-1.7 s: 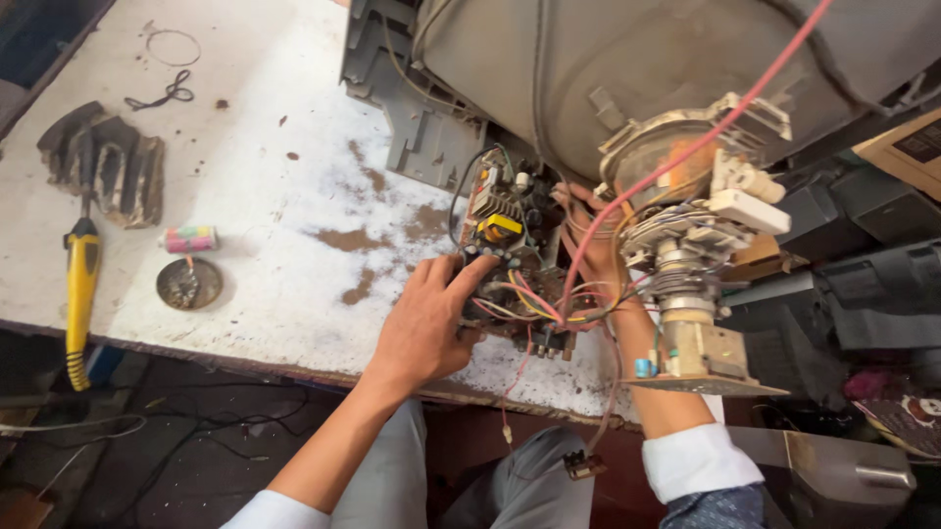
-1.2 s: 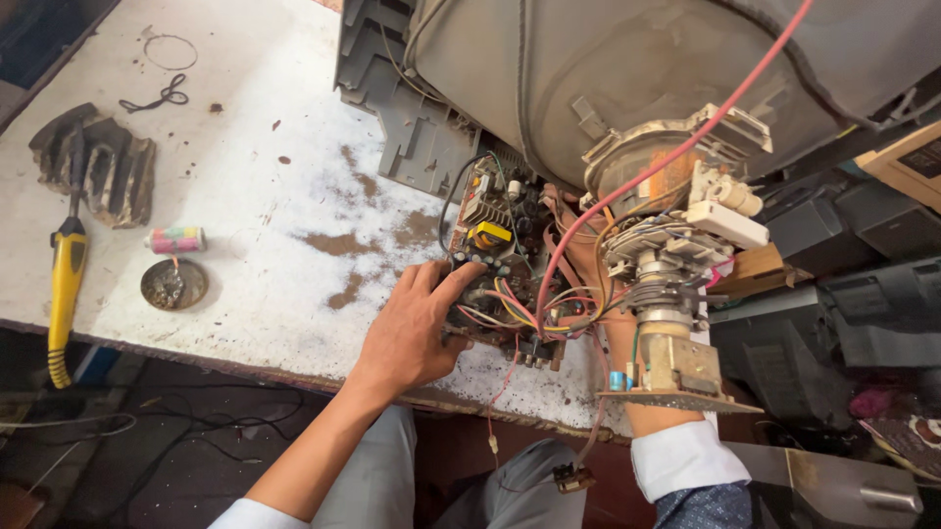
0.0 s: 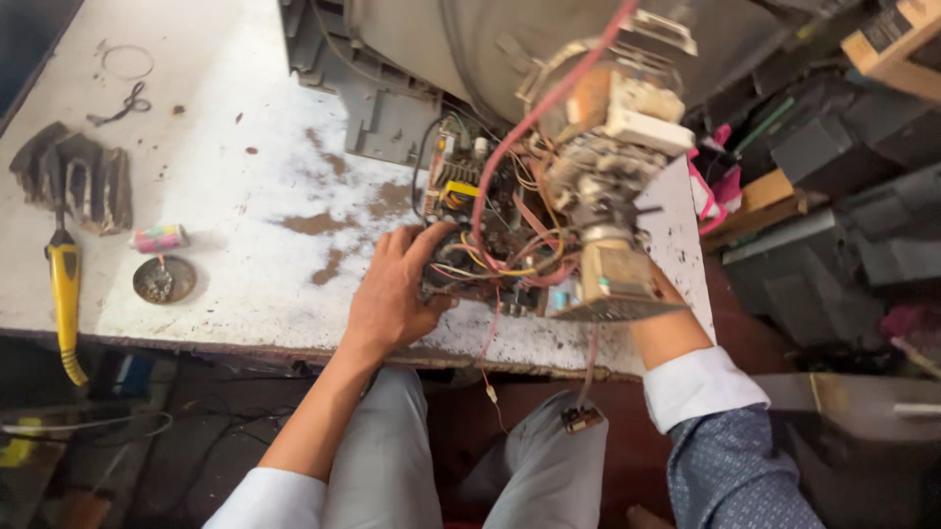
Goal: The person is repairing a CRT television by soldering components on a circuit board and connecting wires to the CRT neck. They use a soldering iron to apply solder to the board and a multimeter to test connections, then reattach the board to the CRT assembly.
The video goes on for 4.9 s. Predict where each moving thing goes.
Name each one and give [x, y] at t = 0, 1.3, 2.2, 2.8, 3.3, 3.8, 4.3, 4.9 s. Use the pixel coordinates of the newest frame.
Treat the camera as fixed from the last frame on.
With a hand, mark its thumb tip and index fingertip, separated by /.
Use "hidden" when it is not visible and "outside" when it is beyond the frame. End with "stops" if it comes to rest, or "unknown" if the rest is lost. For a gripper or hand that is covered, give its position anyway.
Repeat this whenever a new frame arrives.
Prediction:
large main circuit board with yellow transformer: [493, 231] [511, 245] [501, 245] [505, 232] [505, 208] [509, 202] [498, 196] [503, 193]
left hand: [449, 303]/[447, 222] [452, 305]/[443, 220] [448, 302]/[448, 220] [450, 293]/[437, 208] [463, 251]/[451, 178] [435, 264]/[410, 204] [580, 374]/[570, 314] [554, 292]/[547, 262]
right hand: [561, 176]/[556, 160] [595, 258]/[594, 249] [574, 283]/[588, 259] [571, 261]/[582, 245] [565, 235]/[574, 216] [605, 232]/[606, 226] [593, 214]/[587, 189] [583, 207]/[590, 180]

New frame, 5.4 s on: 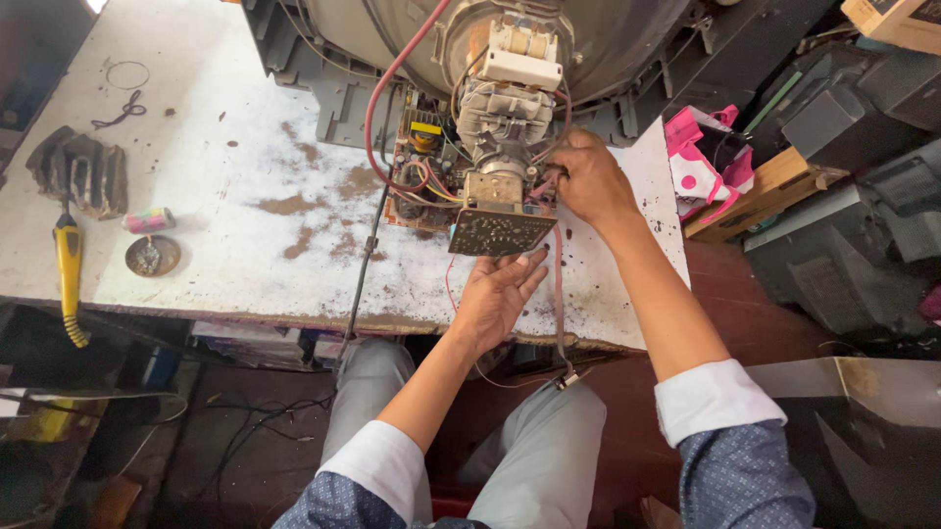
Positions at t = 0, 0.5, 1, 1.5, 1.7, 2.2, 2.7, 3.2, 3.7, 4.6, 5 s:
small circuit board on pink ribbon cable: [569, 379] [569, 379] [569, 379] [569, 379] [569, 379] [569, 379] [569, 379] [569, 379] [569, 379] [566, 374] [631, 370]
left hand: [523, 262]/[520, 239] [522, 263]/[515, 234] [524, 266]/[515, 234] [520, 282]/[511, 229] [520, 286]/[511, 226] [521, 286]/[509, 223] [521, 287]/[511, 225] [527, 281]/[508, 225] [525, 280]/[505, 224] [469, 396]/[489, 371] [441, 421]/[462, 400]
right hand: [558, 176]/[546, 162] [547, 195]/[547, 186] [550, 192]/[555, 181] [546, 190]/[547, 167] [542, 196]/[546, 177] [558, 196]/[557, 189] [553, 183]/[545, 161] [537, 202]/[532, 168] [534, 205]/[524, 182] [564, 386]/[578, 359] [616, 377]/[618, 360]

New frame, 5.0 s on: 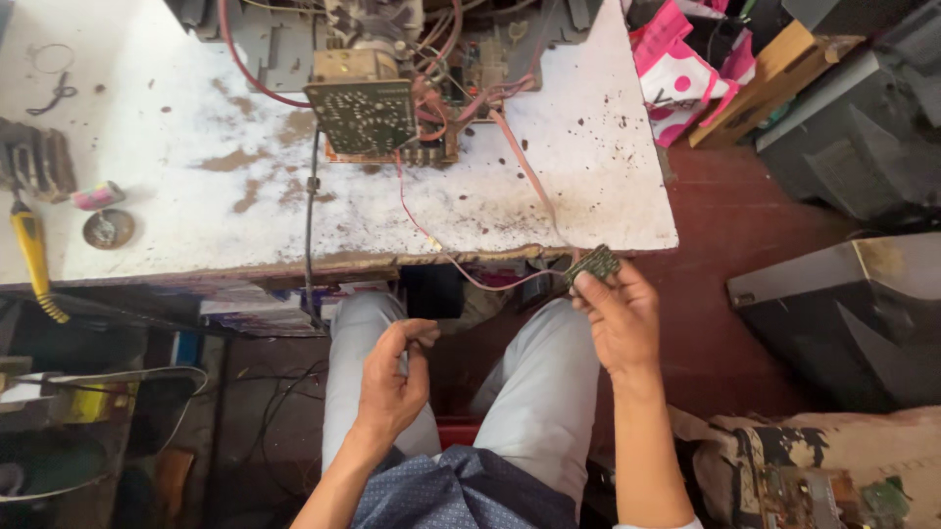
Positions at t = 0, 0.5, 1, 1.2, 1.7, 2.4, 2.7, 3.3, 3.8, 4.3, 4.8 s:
large main circuit board with yellow transformer: [404, 96] [404, 96] [404, 96] [404, 96] [404, 96] [390, 102] [393, 102] [393, 97] [405, 90] [431, 83] [426, 75]
small circuit board on pink ribbon cable: [593, 267] [729, 84] outside [593, 25] [609, 39] outside [703, 17] [708, 30] outside [575, 20] [563, 6]
left hand: [414, 347]/[429, 324] [453, 339]/[472, 312] [426, 323]/[441, 295] [423, 319]/[438, 296] [413, 322]/[423, 295] [420, 170]/[415, 157] [397, 147]/[398, 130] [418, 141]/[415, 126] [437, 180]/[426, 143] [507, 124]/[498, 68] [506, 118]/[504, 76]
right hand: [584, 280]/[585, 263] [765, 76]/[749, 59] outside [601, 2]/[595, 18] [620, 27]/[611, 33] [684, 14]/[681, 19] [706, 28]/[704, 28] [720, 23]/[706, 30] outside [585, 6]/[579, 17] [563, 15]/[567, 10]

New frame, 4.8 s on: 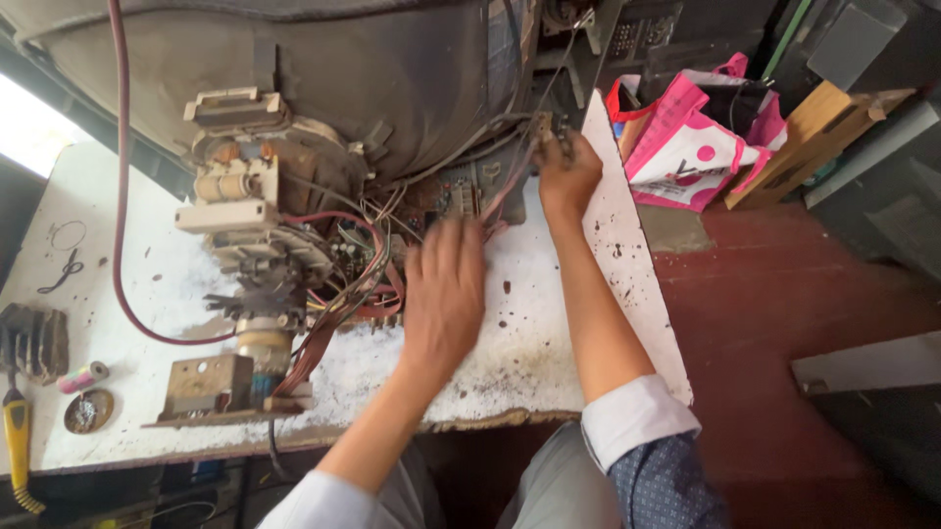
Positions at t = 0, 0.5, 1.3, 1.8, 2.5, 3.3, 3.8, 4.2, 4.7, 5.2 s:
large main circuit board with yellow transformer: [375, 260] [367, 259] [366, 224] [383, 224] stops
small circuit board on pink ribbon cable: [545, 131] [548, 130] [550, 130] [542, 128] [551, 117] [549, 118] [542, 119] [549, 101] [548, 106] [548, 110]
left hand: [476, 276]/[469, 235] [371, 328]/[356, 319] [365, 289]/[356, 279] [441, 312]/[423, 331] [451, 313]/[433, 331] stops
right hand: [548, 137]/[553, 130] [557, 135]/[558, 132] [557, 137]/[555, 136] [547, 135]/[547, 131] [548, 107]/[548, 114] [547, 121]/[547, 97] [545, 110]/[545, 95] [553, 103]/[555, 88] [547, 110]/[551, 98] [546, 94]/[552, 82]

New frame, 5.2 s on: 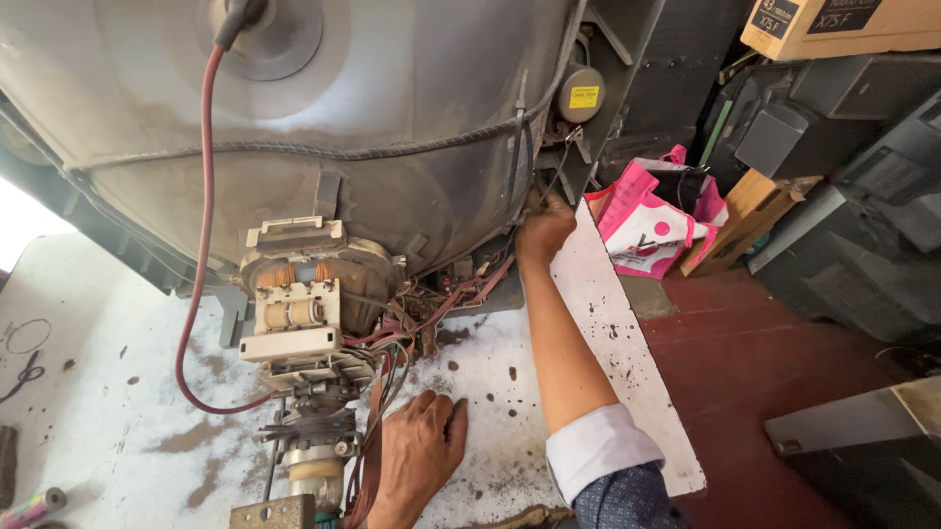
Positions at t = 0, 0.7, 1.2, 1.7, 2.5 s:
left hand: [461, 406]/[446, 420] [463, 400]/[452, 412] [405, 500]/[388, 508] outside [292, 498]/[302, 485]
right hand: [533, 188]/[537, 178] [544, 206]/[541, 191] [514, 332]/[513, 324] [613, 434]/[606, 435] [680, 515]/[666, 525]

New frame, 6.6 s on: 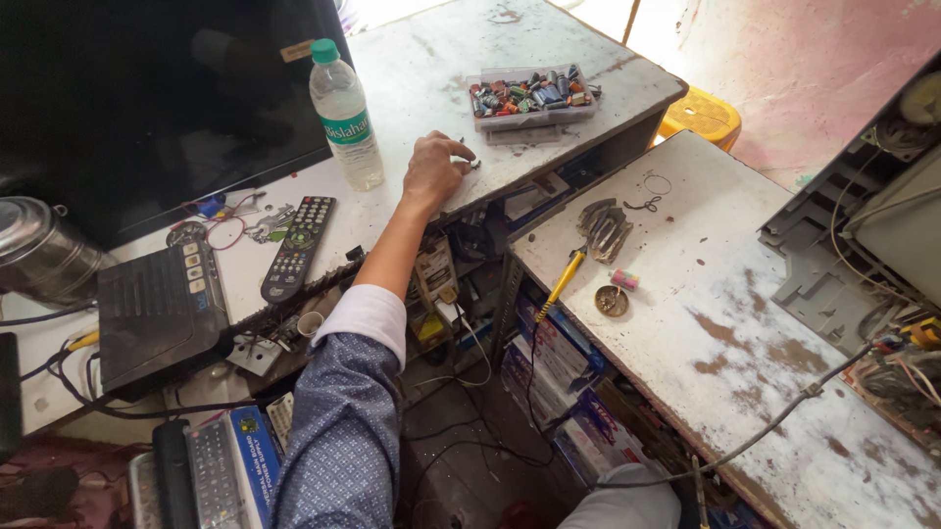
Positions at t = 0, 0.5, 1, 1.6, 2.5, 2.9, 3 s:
small screw: [473, 163] hidden hidden outside outside outside outside
left hand: [468, 168]/[473, 159] [469, 196]/[469, 196] [656, 428]/[664, 423] outside outside outside outside

